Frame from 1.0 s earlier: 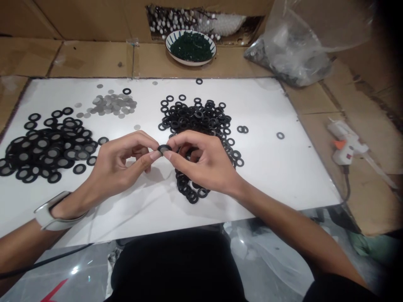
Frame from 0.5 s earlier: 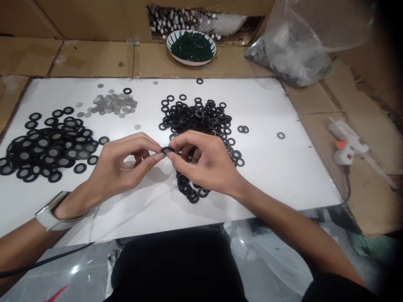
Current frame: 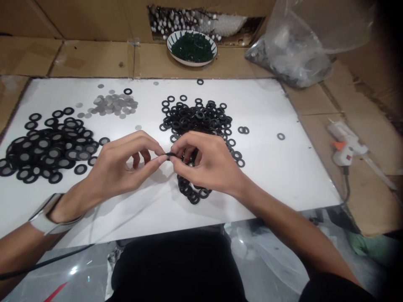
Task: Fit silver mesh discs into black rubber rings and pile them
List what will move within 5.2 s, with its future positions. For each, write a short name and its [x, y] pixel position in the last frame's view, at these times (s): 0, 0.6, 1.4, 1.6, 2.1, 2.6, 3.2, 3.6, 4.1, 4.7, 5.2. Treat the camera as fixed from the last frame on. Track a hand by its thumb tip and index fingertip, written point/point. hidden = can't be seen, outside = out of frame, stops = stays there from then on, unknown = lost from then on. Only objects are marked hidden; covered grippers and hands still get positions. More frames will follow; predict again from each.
black rubber ring with silver mesh disc: [171, 155] [167, 152] [166, 153] [166, 155] [167, 154] [169, 152] [162, 151] [162, 153] [164, 152] [168, 152] [167, 158]
left hand: [164, 160]/[162, 159] [163, 157]/[161, 158] [161, 157]/[160, 161] [162, 155]/[161, 160] [160, 156]/[159, 161] [163, 158]/[163, 160] [158, 151]/[163, 156] [157, 156]/[162, 162] [159, 159]/[161, 157] [162, 160]/[163, 160] [160, 164]/[176, 149]
right hand: [174, 159]/[172, 158] [163, 159]/[172, 157] [168, 156]/[172, 160] [168, 155]/[173, 160] [169, 158]/[173, 161] [171, 156]/[175, 160] [167, 161]/[165, 154] [163, 158]/[166, 154] [164, 154]/[169, 154] [168, 156]/[174, 159] [166, 163]/[170, 158]

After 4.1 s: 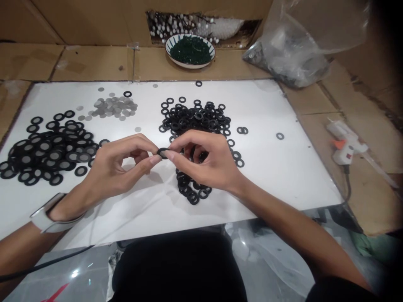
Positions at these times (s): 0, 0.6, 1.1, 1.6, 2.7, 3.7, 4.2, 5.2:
black rubber ring with silver mesh disc: [163, 154] [167, 154] [166, 160] [165, 161] [165, 159] [162, 161] [154, 158] [160, 160]
left hand: [158, 161]/[160, 159] [161, 162]/[162, 162] [159, 166]/[174, 151] [162, 167]/[174, 151] [165, 166]/[171, 153] [165, 167]/[170, 150] [167, 178]/[155, 154] [170, 176]/[168, 154]
right hand: [163, 156]/[168, 156] [167, 158]/[173, 160] [165, 165]/[169, 159] [164, 168]/[168, 161] [160, 168]/[166, 160] [158, 168]/[164, 162] [155, 165]/[161, 164] [153, 173]/[168, 173]

